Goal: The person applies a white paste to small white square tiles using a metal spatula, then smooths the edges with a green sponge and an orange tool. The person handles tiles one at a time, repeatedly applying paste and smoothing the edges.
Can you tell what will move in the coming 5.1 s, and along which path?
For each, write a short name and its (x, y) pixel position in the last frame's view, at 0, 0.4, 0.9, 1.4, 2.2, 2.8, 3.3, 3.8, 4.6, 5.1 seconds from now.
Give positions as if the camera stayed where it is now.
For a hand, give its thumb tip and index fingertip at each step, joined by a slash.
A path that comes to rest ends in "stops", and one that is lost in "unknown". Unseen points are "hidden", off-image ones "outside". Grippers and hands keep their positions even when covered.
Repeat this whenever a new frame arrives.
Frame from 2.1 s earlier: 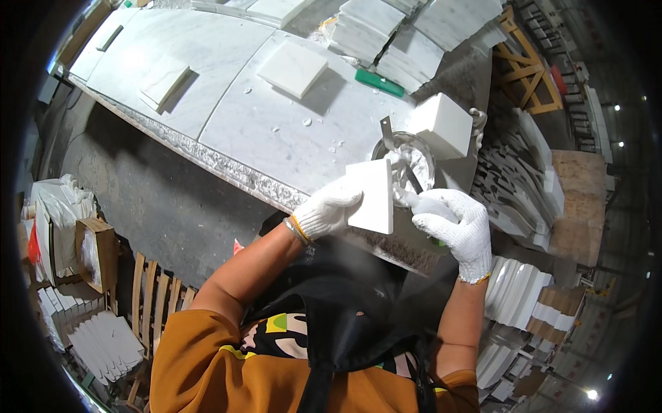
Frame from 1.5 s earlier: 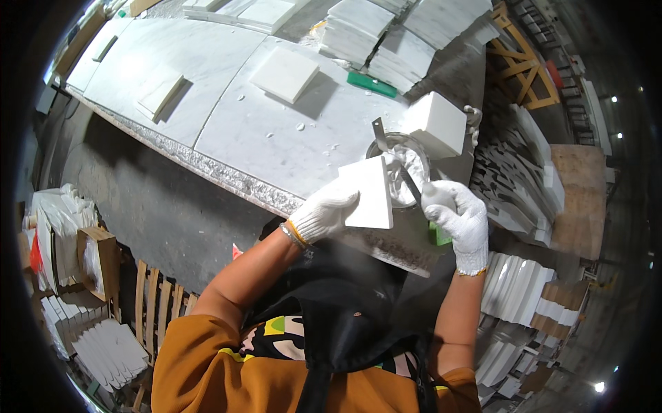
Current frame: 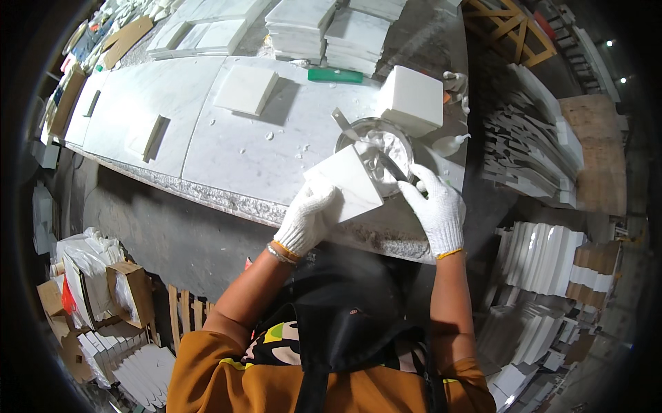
small squeeze bottle: (447, 146) (447, 146) (447, 146) (447, 146) (447, 146) (447, 146) (447, 146) (447, 146) (439, 178) (414, 194)
flat metal spatula: (394, 168) (397, 166) (394, 169) (389, 179) (390, 177) (392, 179) (389, 194) (412, 186) (394, 186) (394, 186)
right hand: (407, 187)/(415, 169) (413, 182)/(414, 172) (413, 179)/(409, 169) (414, 195)/(410, 182) (415, 195)/(414, 180) (421, 192)/(418, 180) (422, 205)/(418, 193) (426, 174)/(427, 171) (429, 186)/(436, 167) (406, 203)/(409, 185)

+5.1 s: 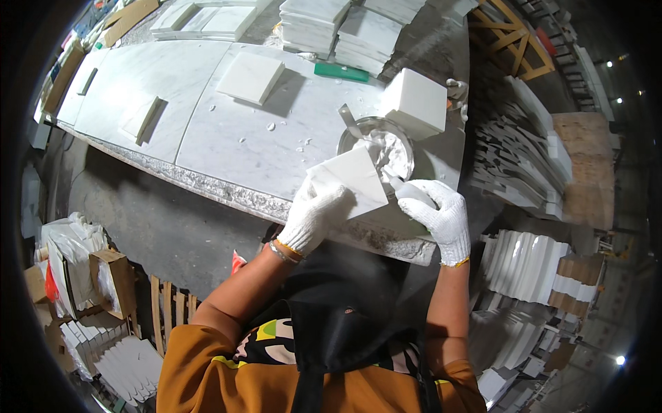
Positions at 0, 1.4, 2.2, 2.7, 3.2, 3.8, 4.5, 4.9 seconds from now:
white square marble tile: (350, 185) (350, 185) (348, 184) (349, 185) (349, 186) (340, 176) (347, 165) (362, 147)
small squeeze bottle: (415, 195) (412, 193) (452, 177) (449, 147) (447, 138) stops
left hand: (328, 188)/(332, 176) (333, 188)/(339, 175) (330, 192)/(330, 180) (338, 190)/(337, 180) (339, 189)/(339, 174) (330, 184)/(327, 160) (347, 169)/(343, 146) (349, 147)/(350, 107)
right hand: (405, 204)/(409, 186) (403, 202)/(408, 185) (446, 187)/(453, 170) (443, 154)/(451, 144) (453, 163)/(466, 147) (406, 180)/(408, 170) (409, 175)/(408, 163) (432, 195)/(438, 181)

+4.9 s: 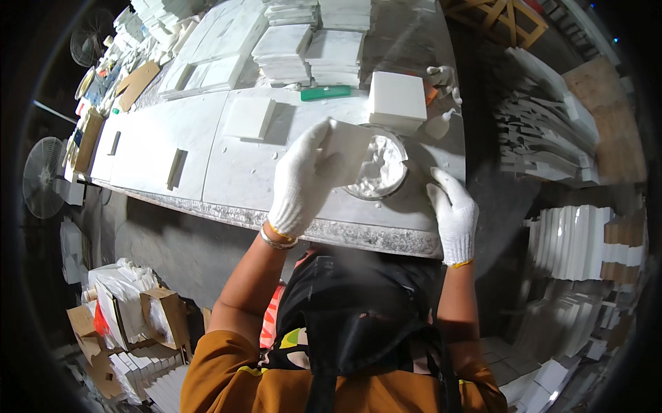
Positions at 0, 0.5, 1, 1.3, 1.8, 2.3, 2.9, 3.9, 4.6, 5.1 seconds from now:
white square marble tile: (345, 155) (397, 218) (392, 236) (423, 227) (445, 217) stops
flat metal spatula: hidden (484, 229) (462, 194) (490, 189) (489, 218) (480, 207) (479, 206) (476, 207) (489, 235) (469, 235)
green sponge block: (444, 196) (444, 196) (443, 173) (441, 164) stops
left hand: (334, 157)/(326, 122) (375, 203)/(382, 189) (384, 234)/(384, 209) (417, 227)/(417, 203) (439, 226)/(442, 189) (427, 236)/(442, 199) (431, 232)/(444, 203) (431, 229)/(445, 184) (423, 311)/(446, 295) (428, 238)/(439, 219)
right hand: (434, 185)/(437, 170) (476, 234)/(473, 233) (457, 200)/(452, 202) (482, 196)/(476, 195) (481, 231)/(483, 222) (473, 219)/(473, 209) (474, 221)/(474, 210) (469, 220)/(468, 210) (485, 243)/(483, 232) (464, 240)/(462, 231)

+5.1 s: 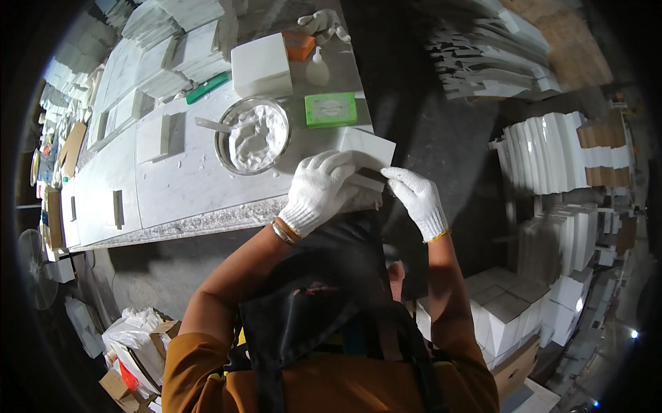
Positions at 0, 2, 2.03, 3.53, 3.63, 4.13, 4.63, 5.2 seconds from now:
white square marble tile: (365, 158) (357, 167) (358, 168) (357, 164) (358, 164) (353, 166) (356, 163) (363, 156)
flat metal spatula: (372, 174) (351, 154) (348, 155) (381, 168) (352, 162) (372, 175) (356, 172) (429, 158)
left hand: (349, 191)/(352, 167) (342, 178)/(341, 163) (343, 178)/(342, 162) (345, 177)/(344, 168) (342, 177)/(341, 168) (343, 177)/(347, 168) (337, 173)/(342, 166) (352, 173)/(362, 155)
right hand: (393, 181)/(387, 172) (380, 150)/(371, 141) (376, 151)/(366, 141) (406, 166)/(389, 156) (384, 157)/(364, 148) (395, 172)/(374, 165) (387, 165)/(365, 160) (434, 176)/(436, 157)

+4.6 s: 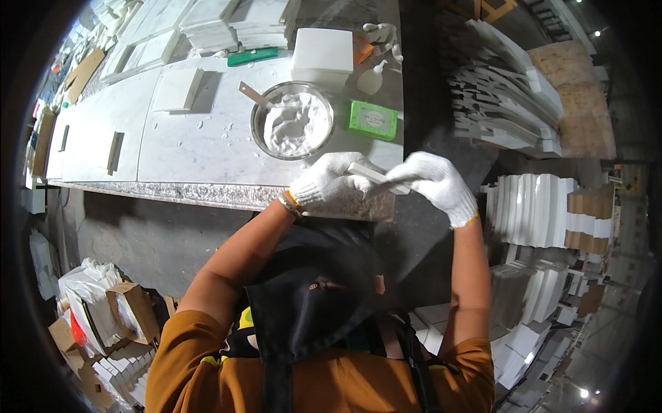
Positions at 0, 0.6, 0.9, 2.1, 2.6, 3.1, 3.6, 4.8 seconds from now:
flat metal spatula: (385, 186) (442, 189) (433, 192) hidden (321, 142) stops
green sponge block: (372, 121) (372, 121) (372, 121) (372, 121) (374, 120) (416, 193) (411, 191) (409, 193)
left hand: (362, 182)/(368, 176) (376, 185)/(391, 172) (373, 199)/(390, 175) (347, 210)/(346, 198) (358, 204)/(370, 167) (374, 198)/(384, 158) stops
right hand: (412, 187)/(395, 177) (441, 206)/(446, 190) (432, 211)/(435, 197) (320, 142)/(320, 130) (375, 134)/(381, 106) (423, 189)/(428, 173) (408, 187)/(424, 167) (409, 187)/(421, 168)

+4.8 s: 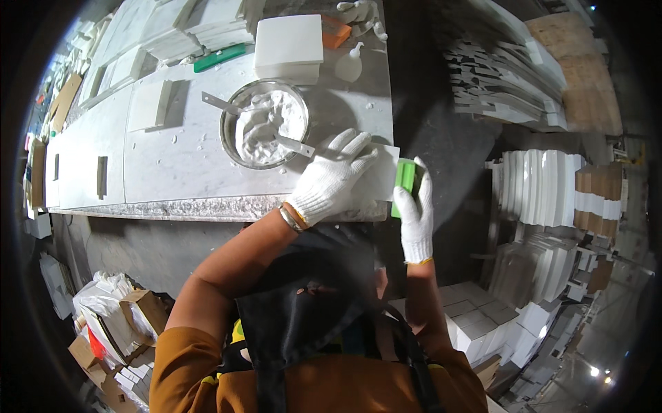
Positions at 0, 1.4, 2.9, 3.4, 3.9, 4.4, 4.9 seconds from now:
green sponge block: (404, 187) (402, 180) (408, 168) (407, 151) (407, 151) (408, 174) (409, 142)
right hand: (403, 182)/(417, 158) (397, 180)/(415, 154) (402, 169)/(417, 149) (402, 149)/(416, 130) (403, 152)/(414, 133) (405, 173)/(414, 155) (411, 141)/(421, 124)

